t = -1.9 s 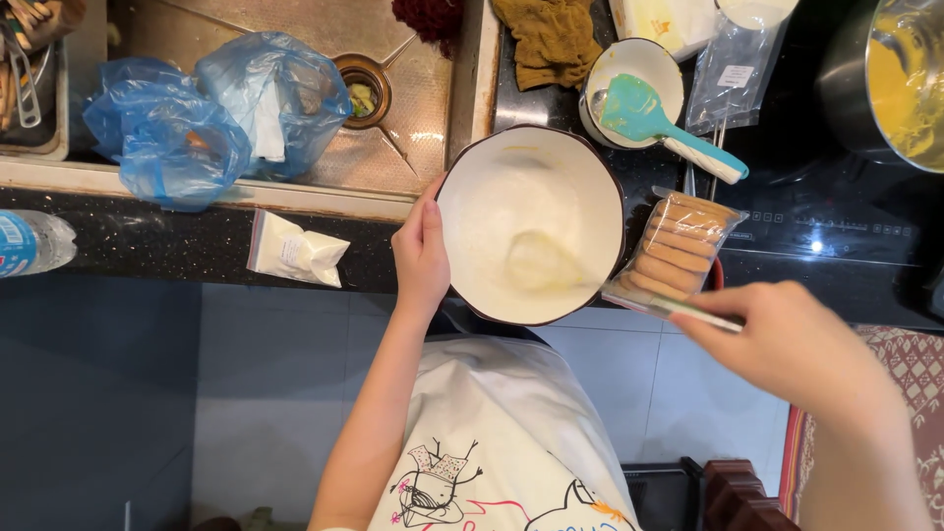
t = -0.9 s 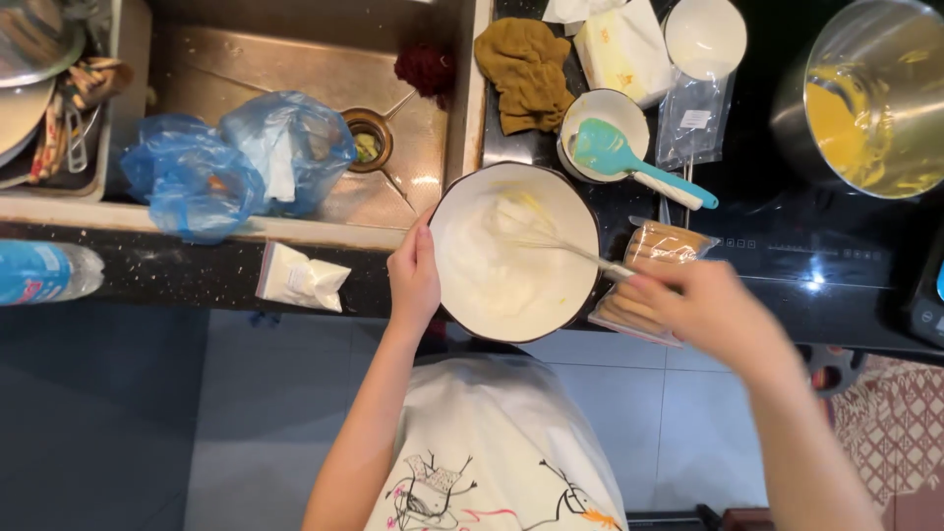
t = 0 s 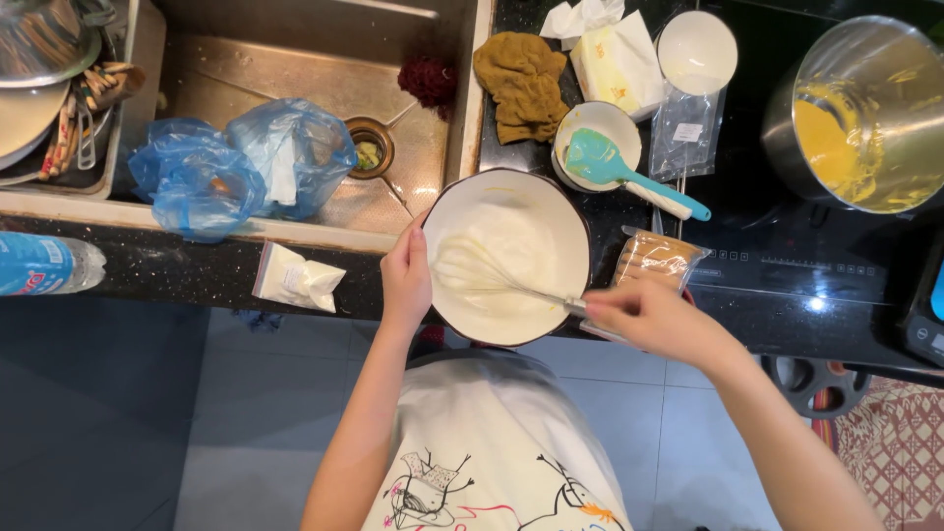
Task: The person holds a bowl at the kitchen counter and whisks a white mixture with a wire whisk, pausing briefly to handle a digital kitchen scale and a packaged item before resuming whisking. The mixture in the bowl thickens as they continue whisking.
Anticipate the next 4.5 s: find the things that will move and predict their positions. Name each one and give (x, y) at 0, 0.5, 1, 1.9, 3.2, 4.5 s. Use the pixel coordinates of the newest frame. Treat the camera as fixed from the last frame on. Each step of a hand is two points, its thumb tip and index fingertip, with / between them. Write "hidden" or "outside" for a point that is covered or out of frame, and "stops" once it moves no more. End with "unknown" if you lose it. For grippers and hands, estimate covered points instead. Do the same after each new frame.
wire whisk: (531, 292) (554, 280) (546, 292) (557, 281) (530, 298) (533, 299)
right hand: (597, 297)/(589, 302) (614, 315)/(610, 310) (631, 309)/(628, 306) (635, 337)/(633, 336) (602, 306)/(600, 310) (595, 333)/(599, 332)

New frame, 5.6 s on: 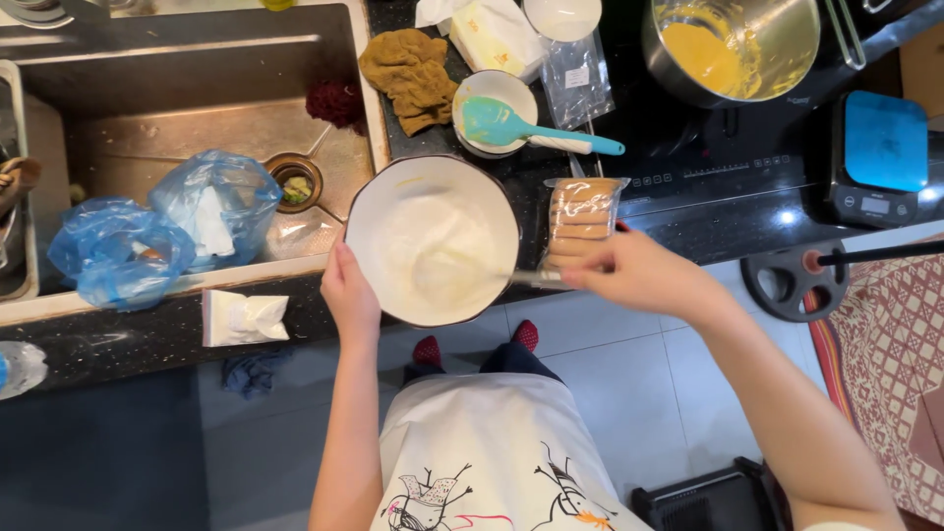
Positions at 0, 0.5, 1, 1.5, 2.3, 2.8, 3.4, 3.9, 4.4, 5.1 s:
wire whisk: (499, 274) (484, 262) (462, 263) (356, 258) stops
blue digital kitchen scale: (881, 156) (881, 156) (881, 156) (881, 156) (835, 197) (842, 244) (807, 230) (802, 228) (924, 212) (924, 212)
left hand: (342, 246)/(351, 226) (346, 252)/(360, 238) (386, 267)/(364, 227) (711, 299)/(735, 282) (799, 192)/(776, 164) (758, 263)/(734, 237) (743, 239)/(727, 209) (746, 236)/(728, 208) (774, 229)/(760, 197) (843, 244)/(849, 222)
right hand: (568, 290)/(567, 286) (560, 279)/(555, 274) (552, 284)/(567, 207) (799, 312)/(805, 285) (855, 236)/(855, 227) (855, 273)/(845, 258) (833, 258)/(829, 256) (829, 253)/(825, 253) (848, 248)/(871, 221) (898, 246)/(910, 231)

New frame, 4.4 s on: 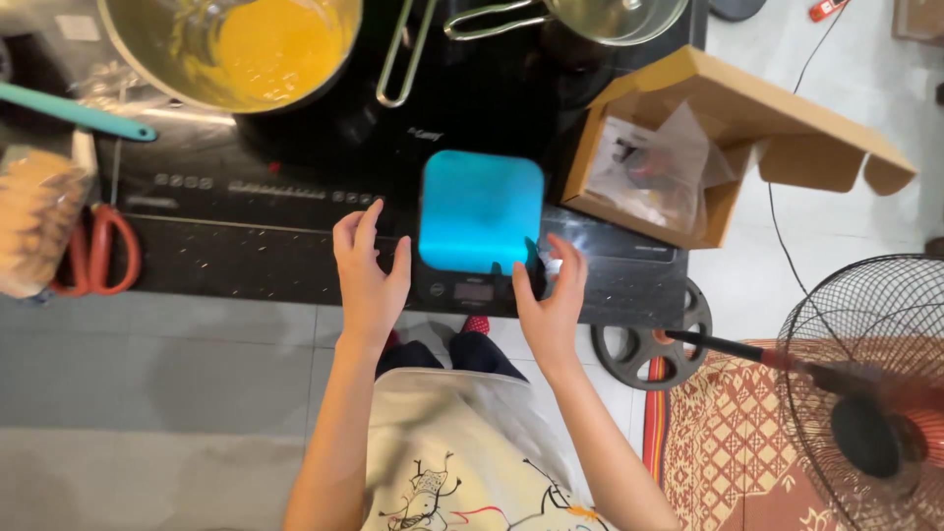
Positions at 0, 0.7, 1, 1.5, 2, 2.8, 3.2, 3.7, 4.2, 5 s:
wire whisk: (93, 236) (93, 236) (93, 236) (93, 236) (93, 236) (93, 236) (93, 236) (371, 221) (364, 281) (354, 274)
white bowl with dark rim: outside outside outside outside outside outside outside outside (105, 240) (127, 237)
open cardboard box: (661, 162) (661, 162) (661, 162) (726, 175) (568, 204) (506, 142) stops
left hand: (407, 241)/(379, 202) (452, 266)/(454, 240) (600, 226)/(613, 202) (672, 210)/(638, 174) (520, 248)/(476, 212) (310, 379)/(260, 348) (185, 431)/(141, 418) (39, 311)/(22, 285) (22, 233)/(59, 205) (30, 226)/(67, 203)
right hand: (515, 271)/(546, 242) (585, 274)/(599, 258) (785, 265)/(828, 259) (785, 241)/(790, 222) (652, 256)/(663, 228) (389, 317)/(392, 244) (280, 304)/(287, 204) (245, 262)/(267, 252) (231, 300)/(254, 303) (203, 276)/(214, 280)

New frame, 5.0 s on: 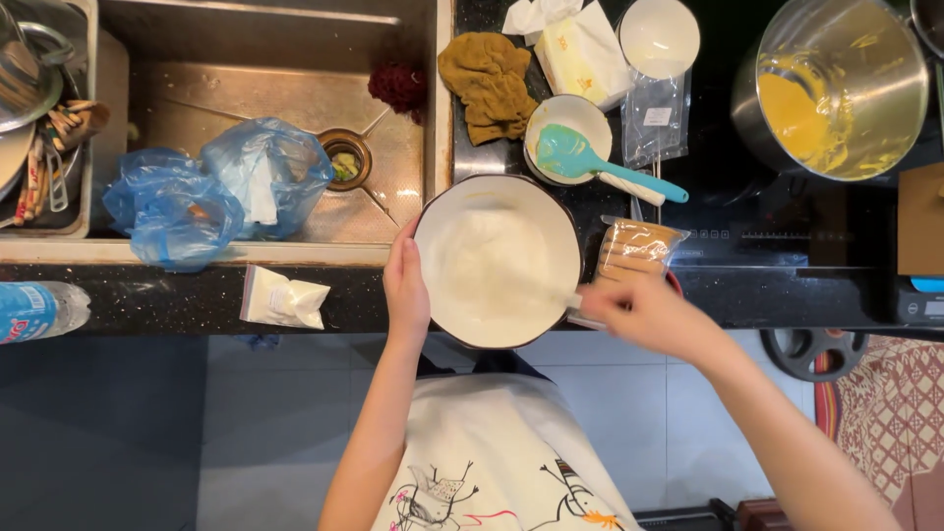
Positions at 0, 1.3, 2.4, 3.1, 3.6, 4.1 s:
wire whisk: (546, 292) (540, 290) (536, 287) (518, 333) (522, 318) (543, 295)
white bowl with dark rim: (496, 261) (473, 267) (489, 281) (488, 291) (467, 274) (473, 269)
right hand: (588, 309)/(579, 311) (623, 315)/(637, 331) (587, 304)/(584, 299) (589, 332)/(610, 342) (600, 336)/(593, 327) (611, 336)/(612, 334)

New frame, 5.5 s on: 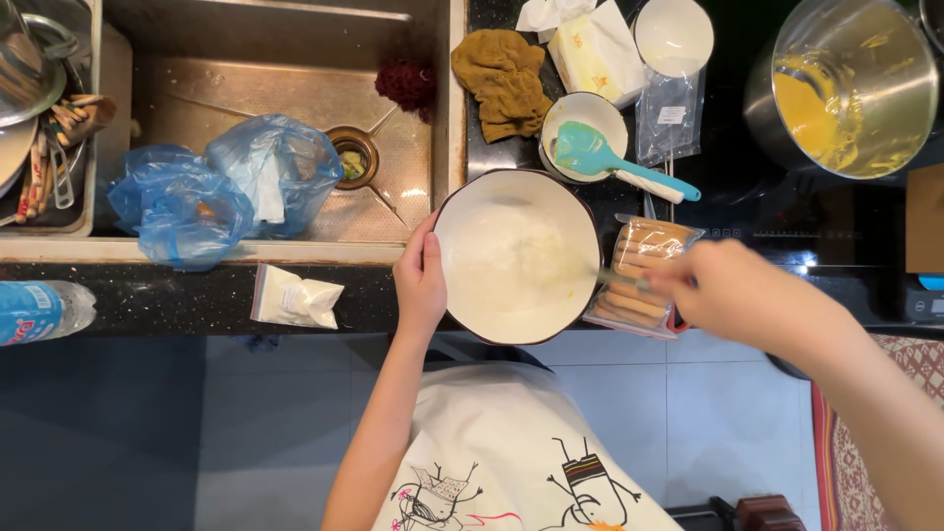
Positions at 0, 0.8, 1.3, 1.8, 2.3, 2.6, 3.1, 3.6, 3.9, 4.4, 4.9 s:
wire whisk: (590, 271) (572, 287) (574, 270) (580, 312) (547, 298) (565, 296) (571, 261) (586, 292) (592, 281) (597, 292) (583, 290)
right hand: (658, 288)/(656, 284) (622, 299)/(624, 319) (630, 299)/(622, 284) (653, 328)/(650, 322) (596, 324)/(590, 304) (618, 311)/(623, 306) (623, 287)/(618, 274) (636, 312)/(622, 291) (652, 295)/(646, 283) (670, 319)/(676, 317) (654, 306)/(647, 304)

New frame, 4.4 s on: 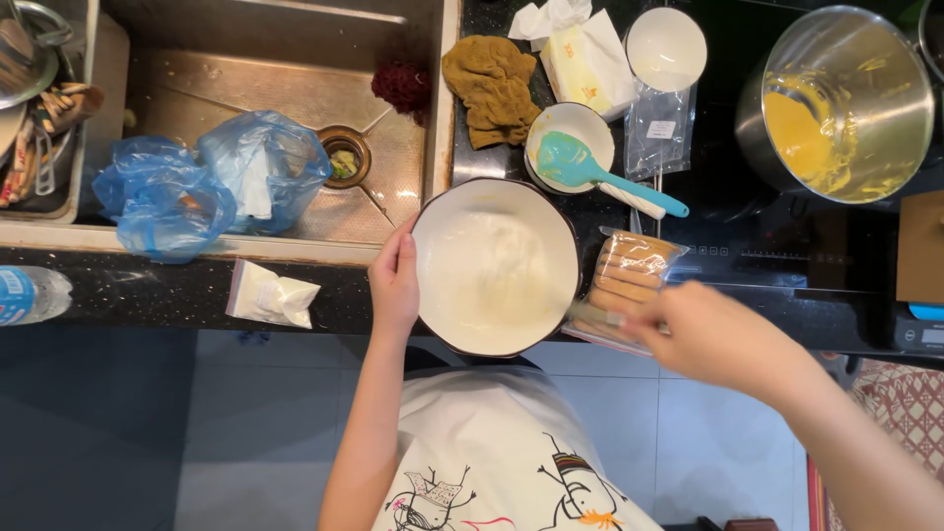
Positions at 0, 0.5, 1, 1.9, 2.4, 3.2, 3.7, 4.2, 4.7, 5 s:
wire whisk: (558, 299) (546, 297) (520, 280) (525, 305) (552, 289) (532, 296) (540, 291) (542, 288) (528, 263) (503, 301)
right hand: (626, 331)/(634, 330) (612, 318)/(608, 316) (557, 322)/(554, 311) (574, 337)/(561, 316) (590, 314)/(595, 312) (583, 336)/(592, 333) (593, 325)/(585, 316) (604, 309)/(608, 311) (570, 304)/(564, 286) (562, 336)/(556, 326)

